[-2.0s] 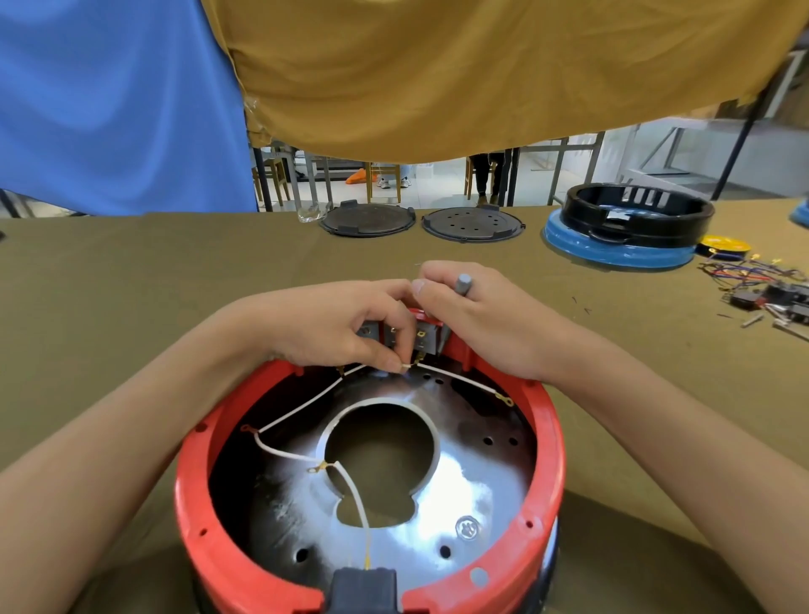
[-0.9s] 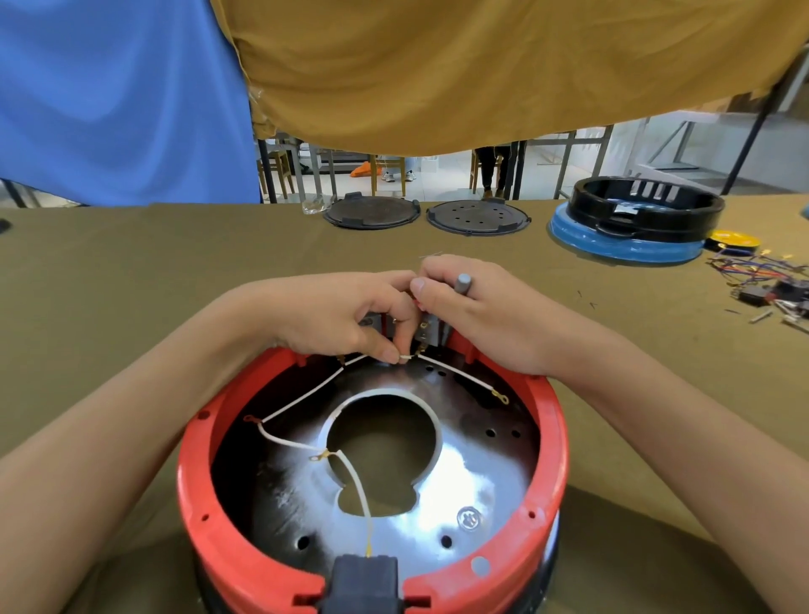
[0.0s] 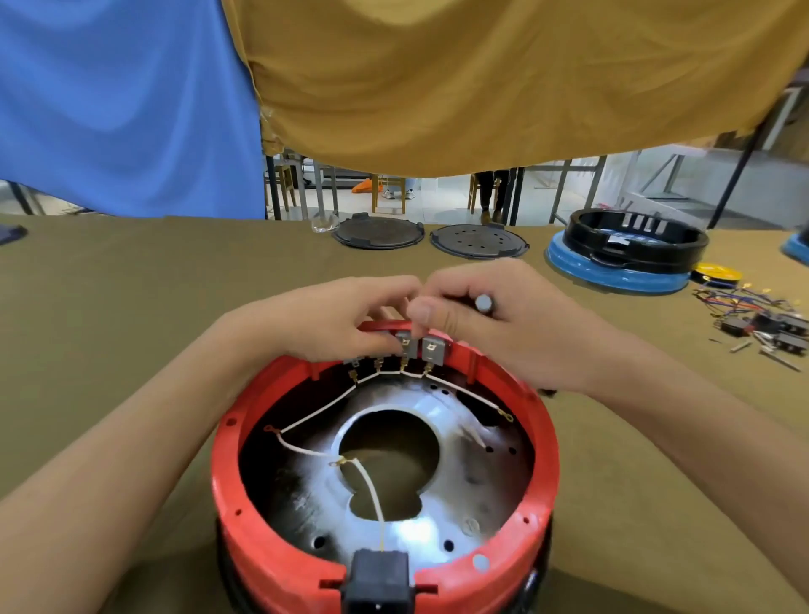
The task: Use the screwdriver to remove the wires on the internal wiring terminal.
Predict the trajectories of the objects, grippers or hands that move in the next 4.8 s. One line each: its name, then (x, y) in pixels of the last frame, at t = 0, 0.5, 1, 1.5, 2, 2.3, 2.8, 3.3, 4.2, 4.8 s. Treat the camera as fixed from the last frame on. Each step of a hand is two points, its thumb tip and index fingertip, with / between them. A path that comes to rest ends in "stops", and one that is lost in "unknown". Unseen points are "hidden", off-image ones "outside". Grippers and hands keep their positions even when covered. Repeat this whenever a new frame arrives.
round red appliance casing: (384, 479) (389, 469) (404, 470) (401, 467) (393, 474) (394, 477) (392, 481) (392, 484) (396, 484) (388, 476)
slim grey screwdriver: (483, 305) (408, 369) (425, 361) (477, 284) (460, 327) (458, 335) (457, 327) (436, 329) (435, 334) (421, 319)
white wire harness with brass terminals: (339, 399) (317, 406) (314, 410) (318, 407) (324, 408) (325, 410) (325, 409) (327, 411) (321, 410) (320, 399)
left hand: (407, 341)/(430, 322) (376, 336)/(398, 318) (366, 339)/(394, 324) (381, 364)/(391, 364) (397, 379)/(401, 379) (395, 382)/(401, 382) (396, 384)/(398, 383) (400, 384)/(402, 383) (396, 386)/(398, 385) (383, 378)/(379, 313)
right hand: (406, 306)/(415, 336) (402, 352)/(407, 359) (414, 358)/(402, 366) (458, 221)/(465, 287) (432, 334)/(435, 337) (427, 338)/(430, 344) (423, 338)/(428, 342) (401, 291)/(447, 321) (424, 274)/(464, 310) (398, 268)/(439, 304)

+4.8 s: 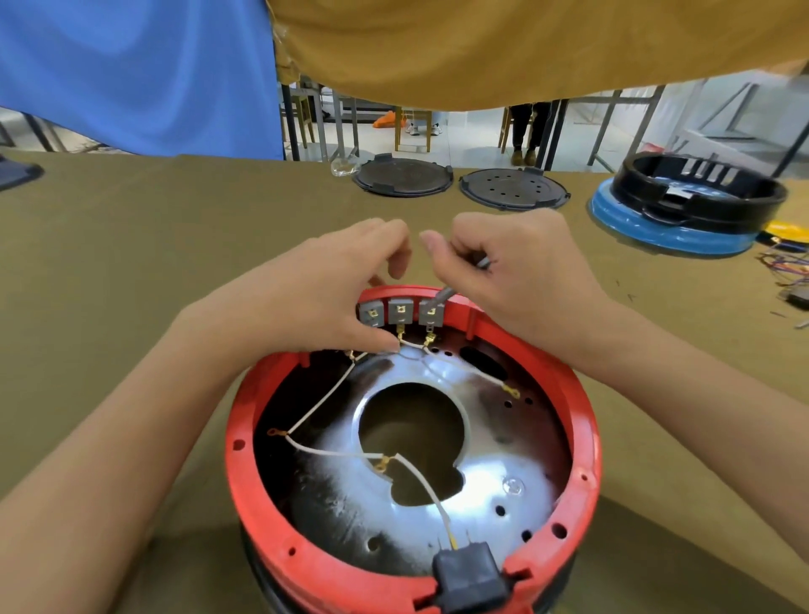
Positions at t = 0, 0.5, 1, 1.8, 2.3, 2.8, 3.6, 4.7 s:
round red appliance casing: (412, 453) (424, 445) stops
slim grey screwdriver: (453, 289) (452, 272) (443, 293) (443, 286) (443, 283) (443, 282) (445, 296) (442, 295)
white wire harness with brass terminals: (338, 384) (338, 384) (338, 384) (356, 374) stops
left hand: (408, 349)/(406, 280) (410, 336)/(402, 274) (416, 341)/(408, 280) (415, 348)/(415, 342) (415, 348)/(413, 345) stops
right hand: (430, 230)/(474, 272) (407, 257)/(460, 278) (415, 246)/(468, 278) (434, 228)/(470, 262) (434, 224)/(472, 256) (426, 223)/(469, 258) (420, 246)/(466, 280) (426, 232)/(469, 268)

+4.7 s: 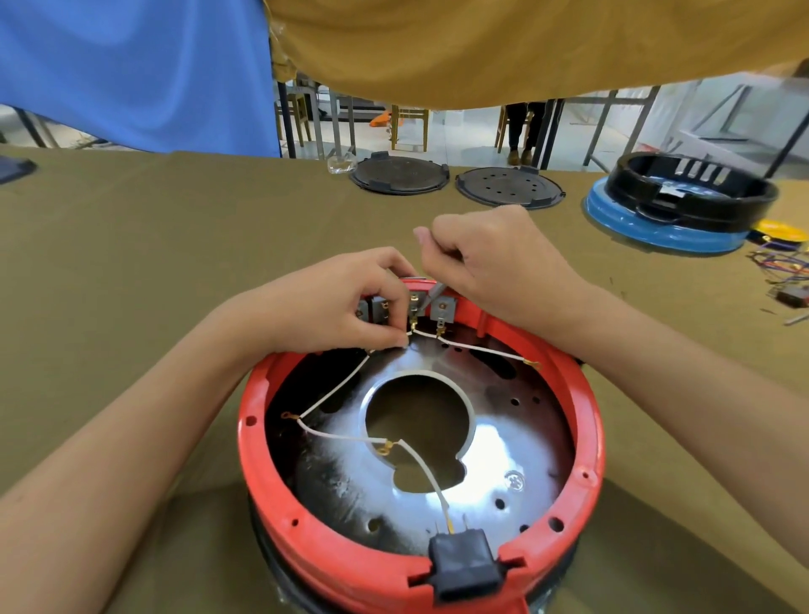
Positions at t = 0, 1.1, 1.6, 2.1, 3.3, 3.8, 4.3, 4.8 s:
slim grey screwdriver: (437, 290) (435, 289) (432, 282) (445, 272) (437, 288) (439, 296) (433, 300) (429, 303)
right hand: (422, 228)/(464, 263) (417, 224)/(459, 261) (400, 222)/(456, 248) (417, 207)/(468, 246) (410, 222)/(456, 256) (430, 230)/(456, 252) (414, 220)/(446, 256) (404, 229)/(446, 265)

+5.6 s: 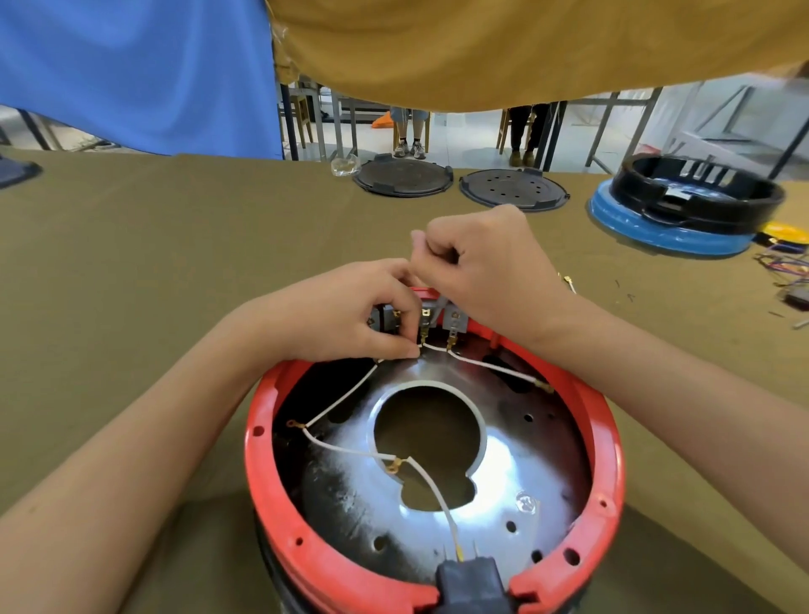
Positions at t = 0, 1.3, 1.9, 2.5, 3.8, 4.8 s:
slim grey screwdriver: (440, 305) (481, 258) hidden hidden (545, 415) (576, 410)
white wire harness with brass terminals: (360, 382) (362, 382) (359, 380) (365, 385) (364, 389) (618, 407)
left hand: (421, 354)/(412, 353) (423, 352)/(420, 349) (415, 306)/(433, 286) (415, 306)/(433, 296) (427, 296)/(421, 305) (328, 343)/(343, 330)
right hand: (418, 231)/(460, 266) (437, 183)/(481, 228) (439, 340)/(430, 351) (431, 346)/(455, 352) (432, 356)/(448, 371) (459, 311)/(478, 325)

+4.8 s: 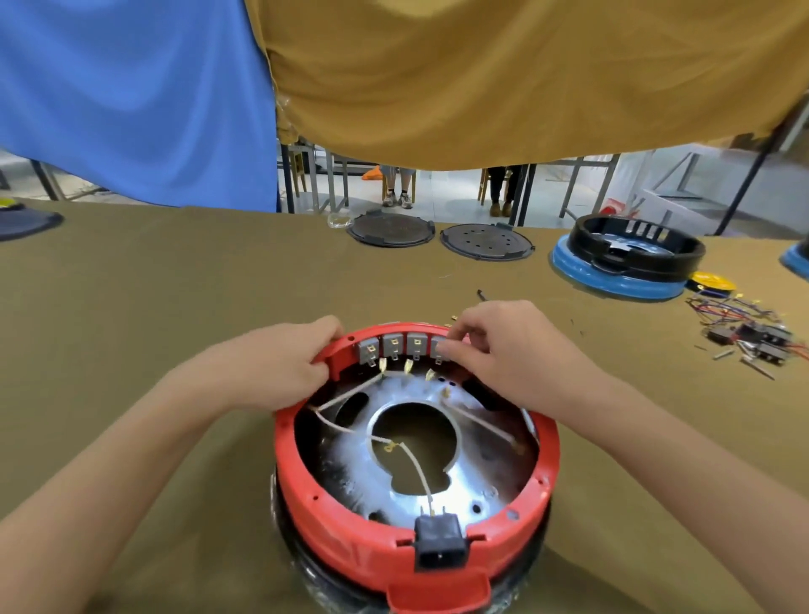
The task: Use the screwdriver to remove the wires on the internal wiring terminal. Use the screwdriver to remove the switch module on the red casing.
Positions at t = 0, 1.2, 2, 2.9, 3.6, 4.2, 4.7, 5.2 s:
round red appliance casing: (416, 466) (472, 425) (506, 452) (506, 454) (508, 457) stops
slim grey screwdriver: (526, 418) (452, 352) (443, 360) (436, 360) (434, 364) (429, 347) (426, 383) (417, 401)
white wire harness with brass terminals: (360, 386) (360, 386) (360, 386) (360, 386) (360, 386) (360, 386) (561, 455) (568, 487)
left hand: (328, 368)/(340, 357) (395, 330)/(406, 310) (426, 338)/(447, 320) (425, 336)/(448, 322) (426, 339)/(448, 320) (421, 341)/(438, 332) (418, 341)/(445, 323) (424, 342)/(450, 322)
right hand: (434, 340)/(450, 352) (459, 338)/(465, 362) (431, 361)/(445, 373) (436, 356)/(435, 365) (440, 360)/(444, 358) (416, 340)/(420, 346) (417, 386)/(447, 383) (434, 379)/(417, 383)

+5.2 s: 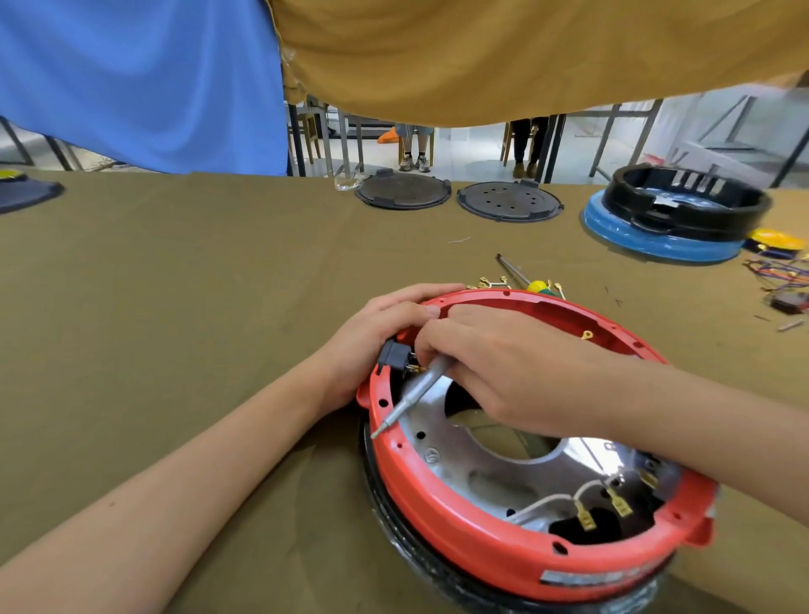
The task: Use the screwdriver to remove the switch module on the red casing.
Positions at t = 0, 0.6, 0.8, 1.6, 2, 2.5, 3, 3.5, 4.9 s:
round red appliance casing: (528, 449) (526, 447) (526, 444) (514, 428) (514, 428) (514, 428) (514, 428) (498, 417) (444, 403)
slim grey screwdriver: (423, 384) (437, 364) (454, 277) (442, 168) (568, 207) (550, 241) (656, 163) (650, 234) (587, 280)
white wire harness with brass terminals: (600, 484) (594, 462) (592, 395) (533, 344) (506, 299) (499, 273) (579, 193) (564, 260) (569, 262)
left hand: (433, 316)/(464, 292) (430, 318)/(463, 295) (439, 316)/(464, 293) (505, 281)/(482, 290) (455, 222)/(476, 235) (445, 184)/(475, 189) (469, 216)/(473, 203) (443, 299)/(462, 300) (369, 310)/(378, 302)
right hand: (443, 359)/(424, 363) (453, 343)/(449, 351) (460, 274)/(476, 286) (443, 205)/(433, 241) (509, 245)/(538, 262) (478, 306)/(526, 290) (569, 215)/(608, 195) (600, 256)/(627, 274) (542, 313)/(572, 320)

